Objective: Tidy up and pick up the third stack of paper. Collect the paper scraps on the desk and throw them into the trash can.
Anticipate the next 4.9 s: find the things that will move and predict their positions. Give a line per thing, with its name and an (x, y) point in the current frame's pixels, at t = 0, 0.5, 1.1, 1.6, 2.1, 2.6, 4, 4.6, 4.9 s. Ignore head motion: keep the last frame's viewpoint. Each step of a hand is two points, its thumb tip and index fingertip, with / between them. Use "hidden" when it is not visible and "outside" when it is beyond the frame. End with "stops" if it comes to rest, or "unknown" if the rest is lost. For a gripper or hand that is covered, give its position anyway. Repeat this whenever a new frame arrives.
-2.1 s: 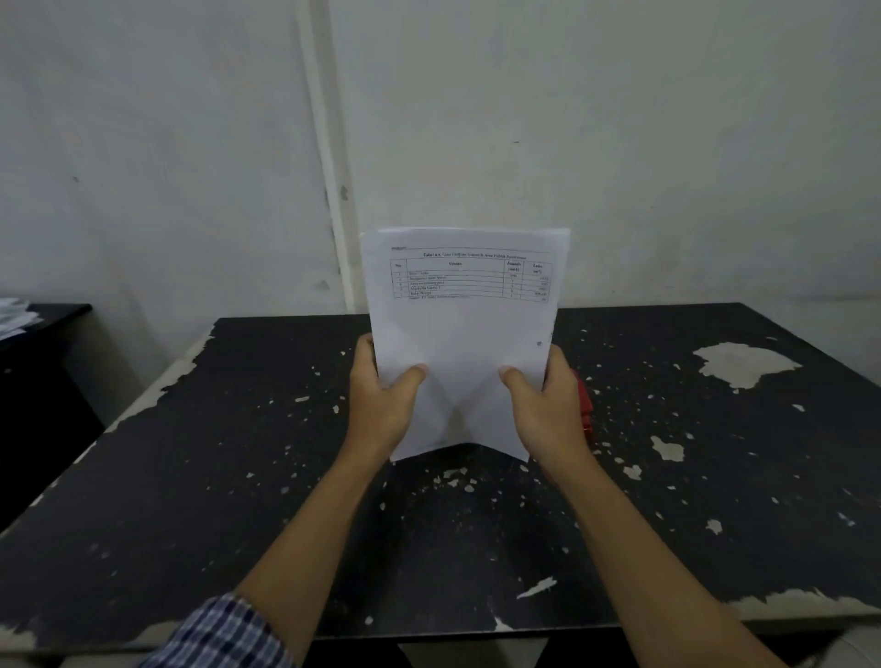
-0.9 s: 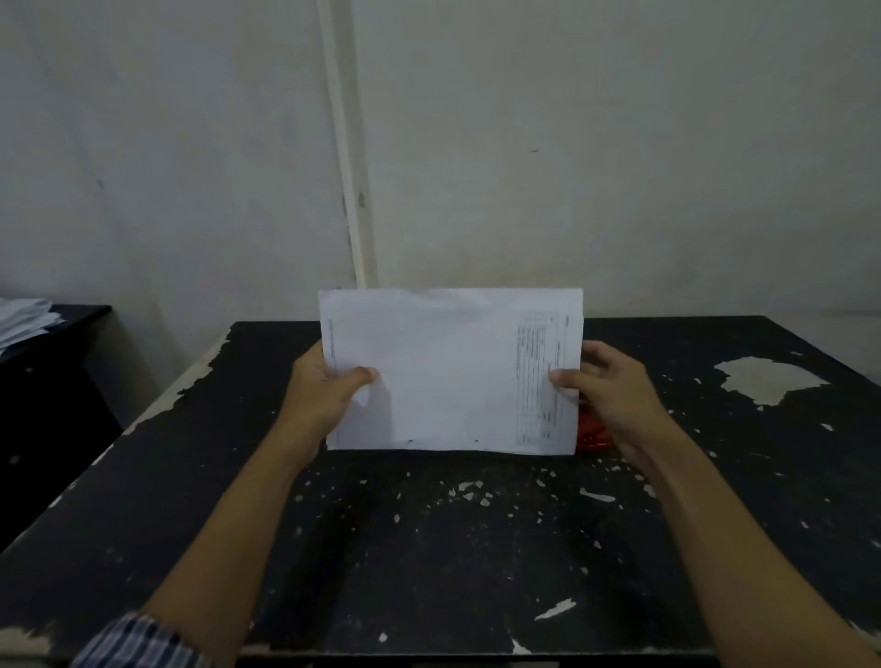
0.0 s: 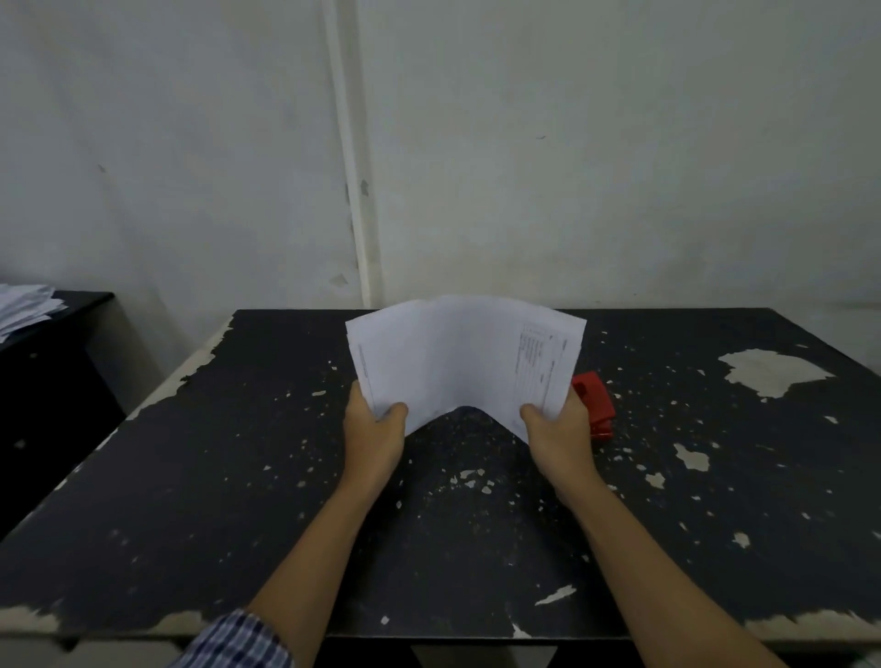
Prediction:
stack of white printed paper: (465, 354) (473, 352) (474, 351) (451, 312) (475, 337) (448, 366) (444, 352) stops
left hand: (402, 406)/(385, 368) (407, 409)/(391, 370) (407, 409)/(391, 372) (422, 407)/(408, 392) (411, 391)/(419, 383) (412, 393)/(412, 384) (422, 360)/(403, 336) (427, 361)/(427, 347) (527, 378)/(530, 364)
right hand: (526, 405)/(541, 368) (529, 408)/(544, 374) (529, 409)/(542, 375) (521, 360)/(535, 352) (523, 368)/(517, 353) (504, 375)/(487, 365) (477, 347)/(486, 352) (533, 348)/(538, 353) (566, 377)/(571, 365)

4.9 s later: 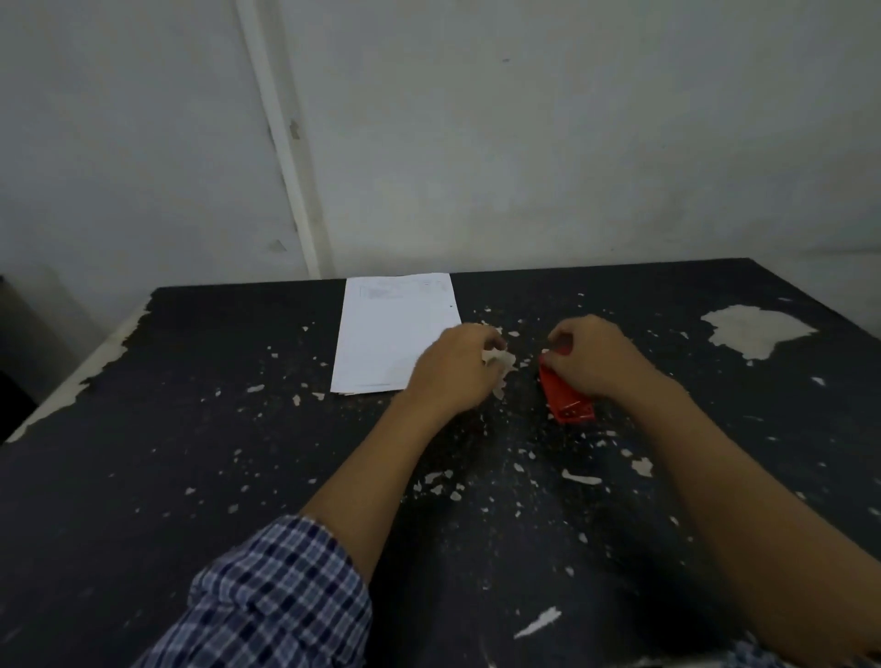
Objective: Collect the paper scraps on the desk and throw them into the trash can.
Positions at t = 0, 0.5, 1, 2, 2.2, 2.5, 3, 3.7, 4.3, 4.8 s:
red hole punch: (566, 390) (585, 380) (617, 393) (629, 371) stops
small white paper scraps: hidden hidden hidden (560, 412) (560, 412) (560, 412) (563, 412) (549, 408) (527, 416) (500, 406)
left hand: (499, 358)/(502, 341) (535, 423)/(530, 394) (532, 419)/(528, 391) (533, 418)/(529, 387) (532, 419)/(527, 389) (531, 419)/(528, 391) (530, 418)/(527, 389) (494, 367)/(536, 367) (499, 364)/(549, 349) (472, 361)/(516, 345)
right hand: (542, 353)/(548, 338) (574, 370)/(582, 333) (603, 384)/(609, 345) (576, 384)/(544, 361) (591, 394)/(547, 371) (583, 413)/(553, 388) (574, 410)/(564, 396) (545, 407)/(549, 404) (539, 413)/(550, 395) (567, 365)/(552, 348)

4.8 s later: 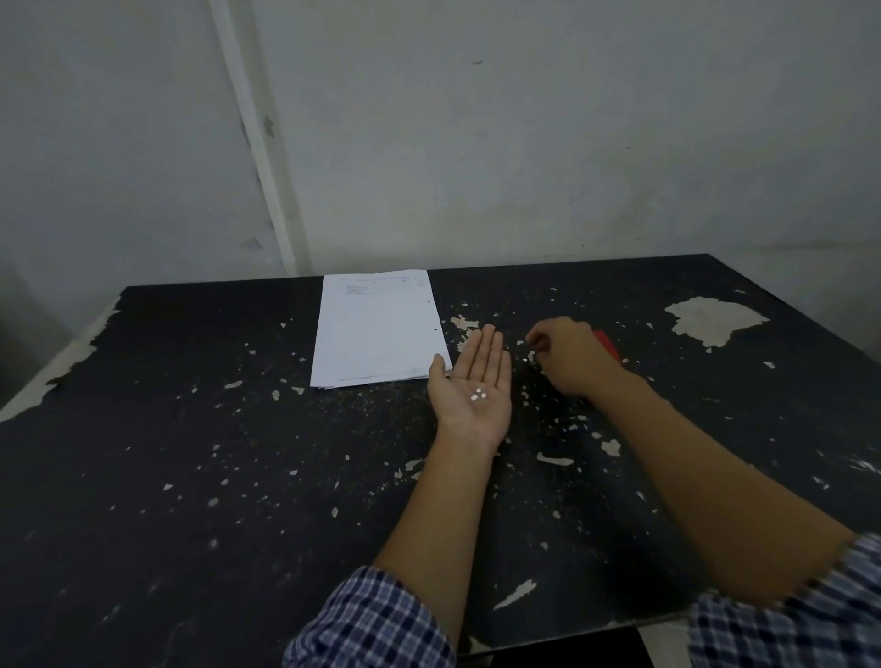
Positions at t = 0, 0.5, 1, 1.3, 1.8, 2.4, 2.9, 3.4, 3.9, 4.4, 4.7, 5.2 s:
small white paper scraps: (478, 395) (478, 398) (472, 407) (460, 404) (430, 404) (419, 412) (344, 452) (245, 507) outside outside outside hidden
left hand: (449, 352)/(492, 336) (450, 350)/(492, 338) (449, 360)/(485, 343) (437, 359)/(473, 334) (401, 361)/(439, 327) (396, 370)/(430, 336) (363, 378)/(394, 341) (213, 453)/(252, 408) outside outside outside outside
right hand: (541, 355)/(527, 340) (528, 354)/(522, 350) (515, 353)/(504, 331) (489, 380)/(474, 378) (442, 369)/(424, 355) (425, 384)/(408, 373) (391, 400)/(376, 384) (298, 476)/(239, 471) outside outside outside outside

